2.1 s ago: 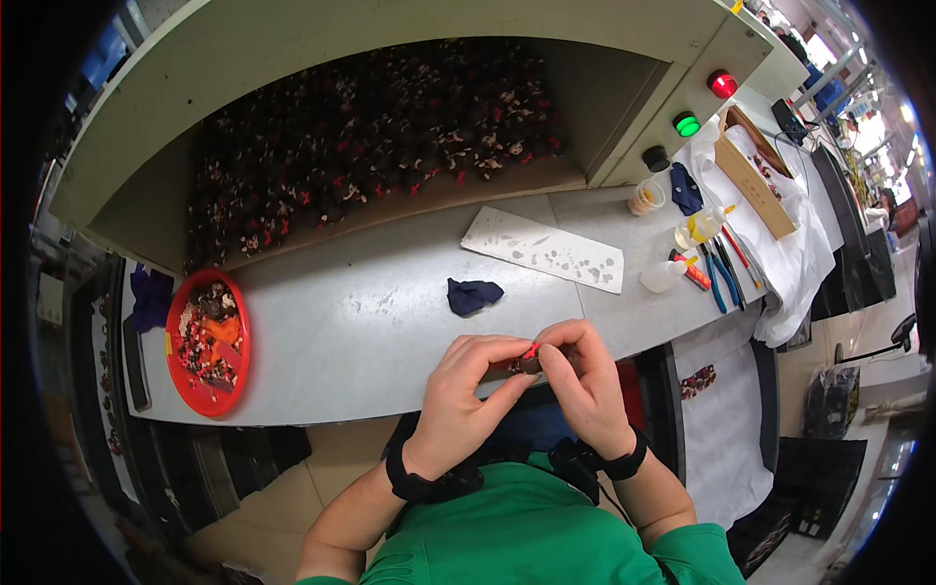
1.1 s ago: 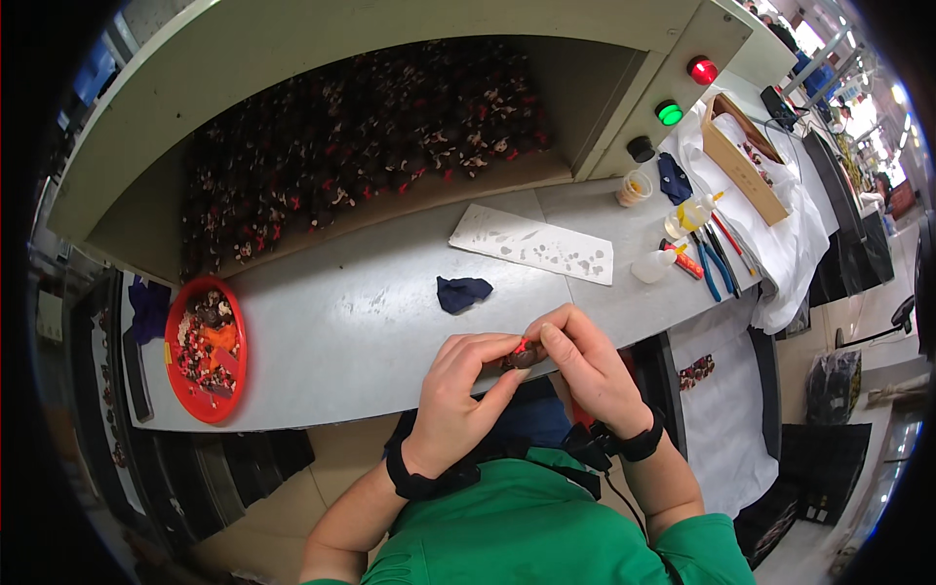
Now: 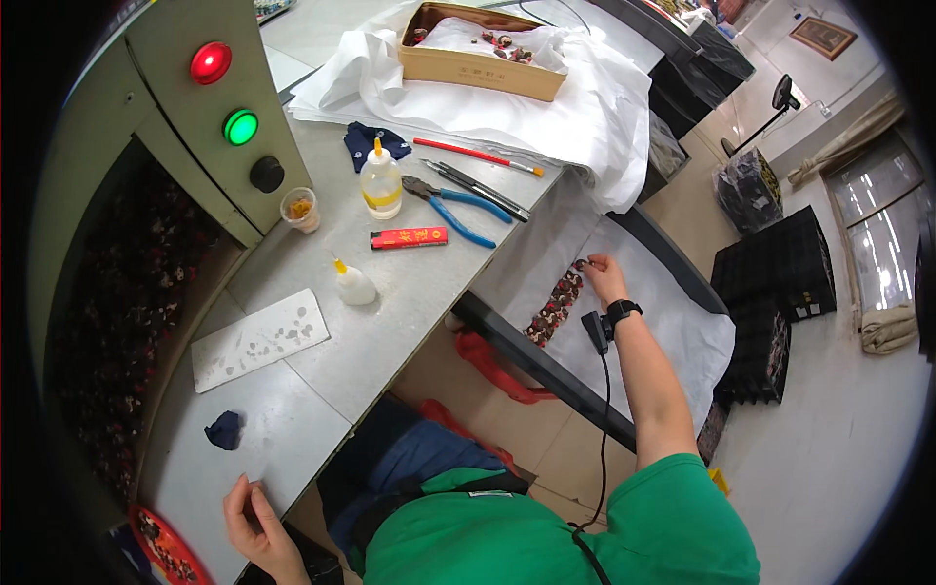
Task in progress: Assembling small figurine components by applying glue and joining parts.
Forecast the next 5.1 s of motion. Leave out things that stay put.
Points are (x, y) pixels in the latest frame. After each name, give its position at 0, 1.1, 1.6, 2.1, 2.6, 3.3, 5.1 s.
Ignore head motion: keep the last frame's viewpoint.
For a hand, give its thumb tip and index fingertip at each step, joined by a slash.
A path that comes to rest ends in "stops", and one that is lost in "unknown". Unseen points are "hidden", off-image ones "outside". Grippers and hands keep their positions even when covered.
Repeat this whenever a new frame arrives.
figurine head with red bow: hidden hidden hidden (244, 477) (274, 462) (274, 469) (254, 483)
small figurine body: hidden hidden hidden (266, 485) (294, 475) (292, 482) (271, 482)
left hand: (250, 493)/(240, 477) (134, 366)/(126, 346) (113, 269)/(100, 257) (248, 494)/(239, 466) (272, 488)/(248, 448) (274, 492)/(246, 450) (251, 488)/(252, 456)
right hand: (583, 263)/(589, 254) (406, 393)/(397, 387) (303, 445)/(301, 441) (278, 484)/(248, 453) (302, 490)/(292, 458) (305, 495)/(291, 467) (287, 498)/(265, 473)

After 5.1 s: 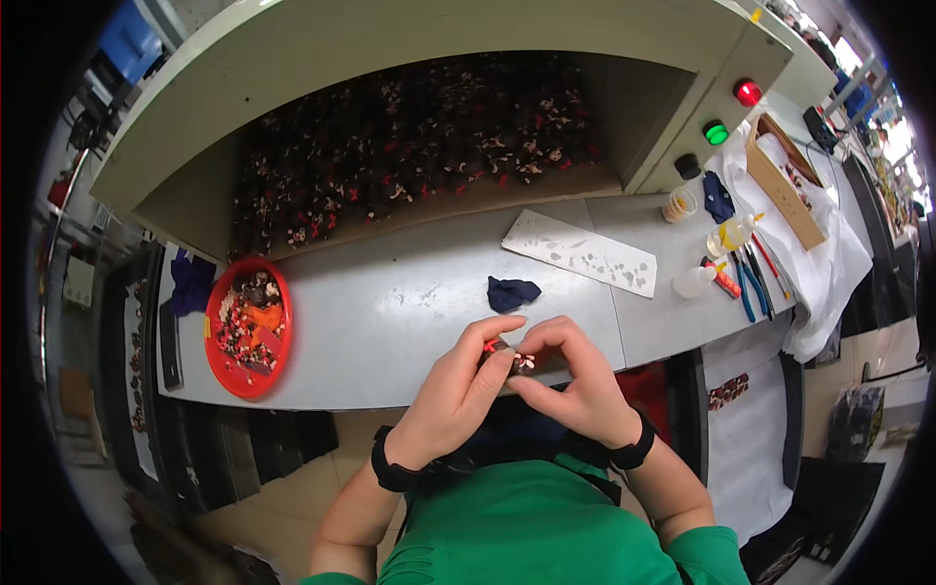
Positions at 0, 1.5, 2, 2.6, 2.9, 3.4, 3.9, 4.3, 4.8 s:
left hand: (504, 354)/(519, 331) (487, 347)/(497, 307) (492, 329)/(518, 314) (498, 323)/(538, 320) (502, 329)/(507, 288) (513, 322)/(547, 309) (509, 325)/(536, 308) (499, 338)/(543, 299) (517, 322)/(536, 302)
right hand: (517, 385)/(525, 352) (505, 356)/(518, 354) (510, 357)/(511, 360) (511, 356)/(516, 354) (513, 322)/(508, 349) (536, 336)/(524, 353) (533, 328)/(522, 346) (525, 293)/(505, 326) (531, 316)/(516, 344)

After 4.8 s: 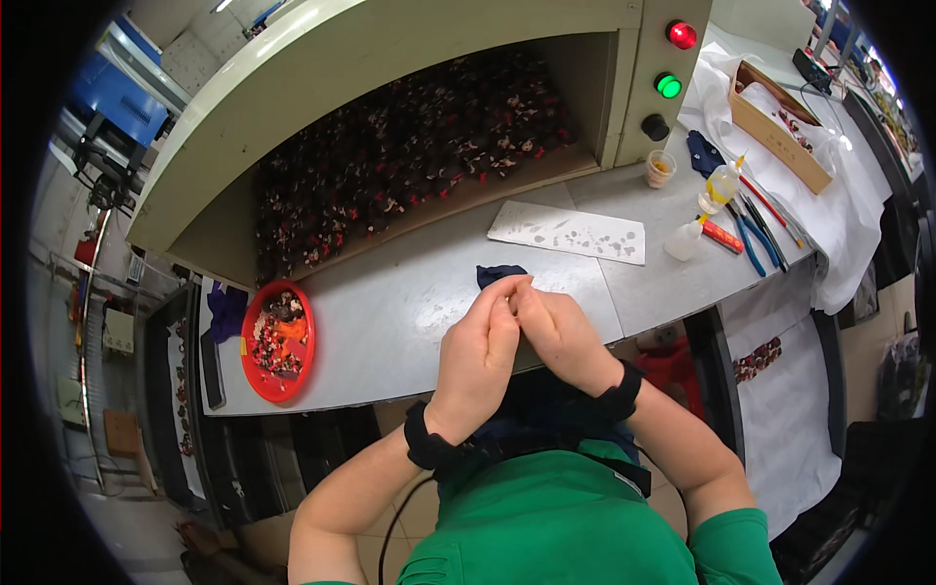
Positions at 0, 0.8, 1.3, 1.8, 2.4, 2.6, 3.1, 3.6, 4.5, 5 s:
figurine head with red bow: hidden (517, 312) (506, 320) (495, 329) (485, 318) (481, 315) hidden hidden (487, 321) (486, 328)
small figurine body: hidden (529, 321) (516, 328) (502, 334) hidden hidden hidden (476, 354) (483, 333) hidden
left hand: (501, 302)/(523, 283) (511, 288)/(545, 287) (488, 285)/(521, 277) (474, 300)/(506, 284) (470, 282)/(507, 281) (473, 289)/(506, 282) (468, 282)/(496, 267) (467, 323)/(465, 277) (476, 299)/(515, 288) (466, 292)/(498, 291)
right hand: (518, 296)/(513, 327) (535, 296)/(527, 317) (498, 314)/(511, 306) (502, 298)/(513, 348) (477, 296)/(480, 328) (482, 297)/(479, 319) (483, 294)/(487, 305) (475, 286)/(489, 368) (494, 311)/(504, 331) (480, 318)/(488, 326)

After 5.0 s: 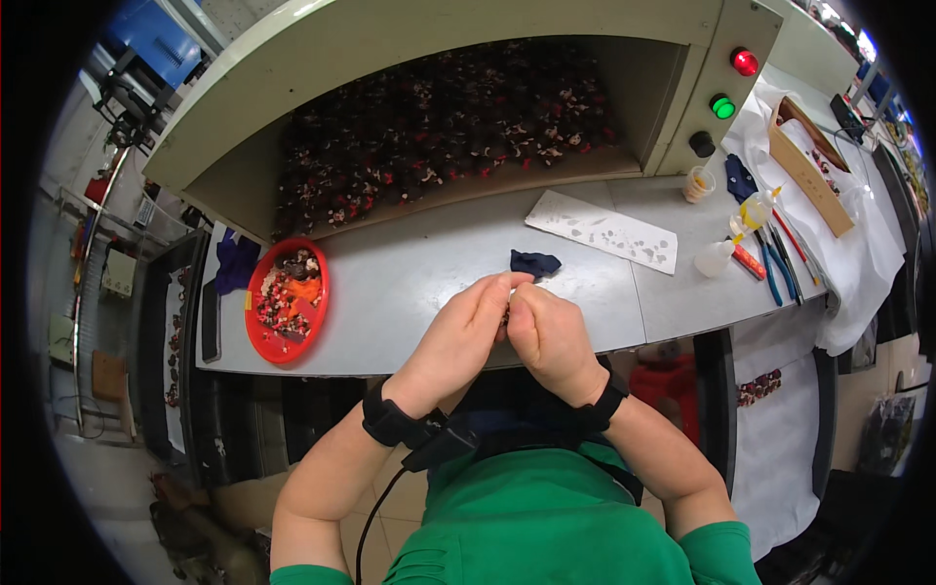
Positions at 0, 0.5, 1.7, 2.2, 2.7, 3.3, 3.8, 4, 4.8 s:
small figurine body: hidden hidden (580, 305) (590, 294) (598, 285) stops
white glue bottle with yellow nozzle: (714, 259) (714, 259) (714, 259) (714, 259) (714, 259) (728, 263) (719, 282) (686, 316) (605, 340)
left hand: (499, 273)/(527, 278) (511, 289)/(548, 285) (482, 306)/(513, 288) (479, 306)/(511, 290) (488, 315)/(512, 289) (485, 317)/(509, 291) (469, 307)/(508, 294) (467, 307)/(508, 298) (490, 328)/(510, 298)
right hand: (507, 302)/(511, 312) (525, 292)/(510, 307) (605, 281)/(578, 291) (601, 302)/(595, 289) (617, 274)/(608, 266) (725, 273)/(754, 249) (701, 289)/(710, 271) (642, 344)/(673, 306) (575, 370)/(607, 331)

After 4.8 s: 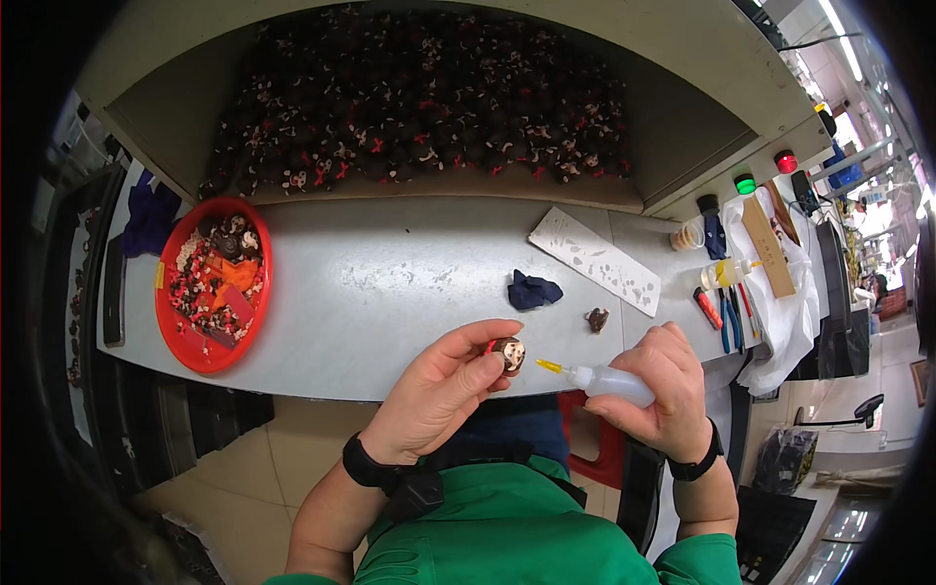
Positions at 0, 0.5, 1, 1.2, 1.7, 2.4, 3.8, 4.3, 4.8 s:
figurine head with red bow: (507, 355) (510, 355) (509, 351) (510, 350) (509, 348) (508, 356) (509, 320) (532, 343) (526, 325)
small figurine body: (597, 319) (597, 319) (597, 319) (597, 319) (597, 319) (597, 319) (597, 319) (571, 340) (580, 333)
white glue bottle with yellow nozzle: (614, 385) (613, 386) (612, 387) (610, 387) (610, 386) (613, 379) (703, 312) stops
left hand: (492, 360)/(510, 325) (494, 361)/(512, 326) (493, 360)/(511, 324) (492, 359)/(511, 323) (491, 359)/(508, 318) (483, 339)/(517, 336) (485, 318)/(512, 290) (510, 339)/(538, 309) (503, 326)/(528, 299)
right hand: (581, 411)/(618, 377) (579, 412)/(619, 378) (578, 415)/(616, 379) (578, 415)/(615, 379) (580, 413)/(616, 377) (579, 406)/(618, 369) (596, 337)/(607, 311) (593, 312)/(568, 320) (594, 329)/(562, 310)

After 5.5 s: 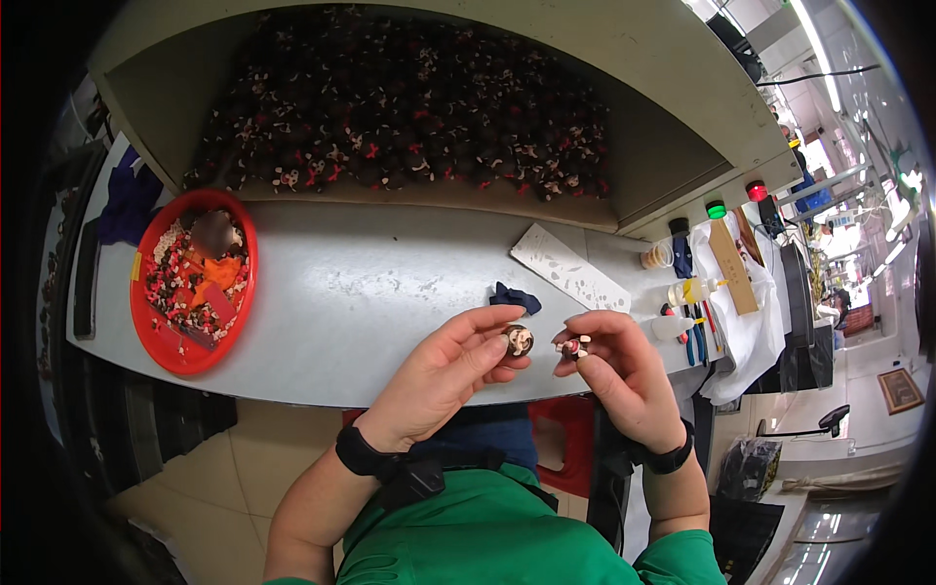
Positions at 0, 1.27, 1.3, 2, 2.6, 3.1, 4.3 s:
figurine head with red bow: (518, 341) (529, 361) (530, 361) (534, 364) (527, 356) (524, 354) (513, 364)
small figurine body: (573, 347) (553, 358) (552, 360) (555, 367) (544, 362) (537, 364) (527, 366)
left hand: (497, 341)/(518, 315) (520, 363)/(528, 344) (519, 365)/(527, 345) (524, 371)/(532, 351) (524, 374)/(532, 336) (517, 380)/(534, 325) (513, 379)/(530, 341)
right hand: (575, 370)/(567, 338) (556, 388)/(558, 351) (554, 394)/(556, 354) (558, 382)/(563, 359) (535, 380)/(545, 368) (527, 381)/(535, 369) (518, 386)/(525, 374)

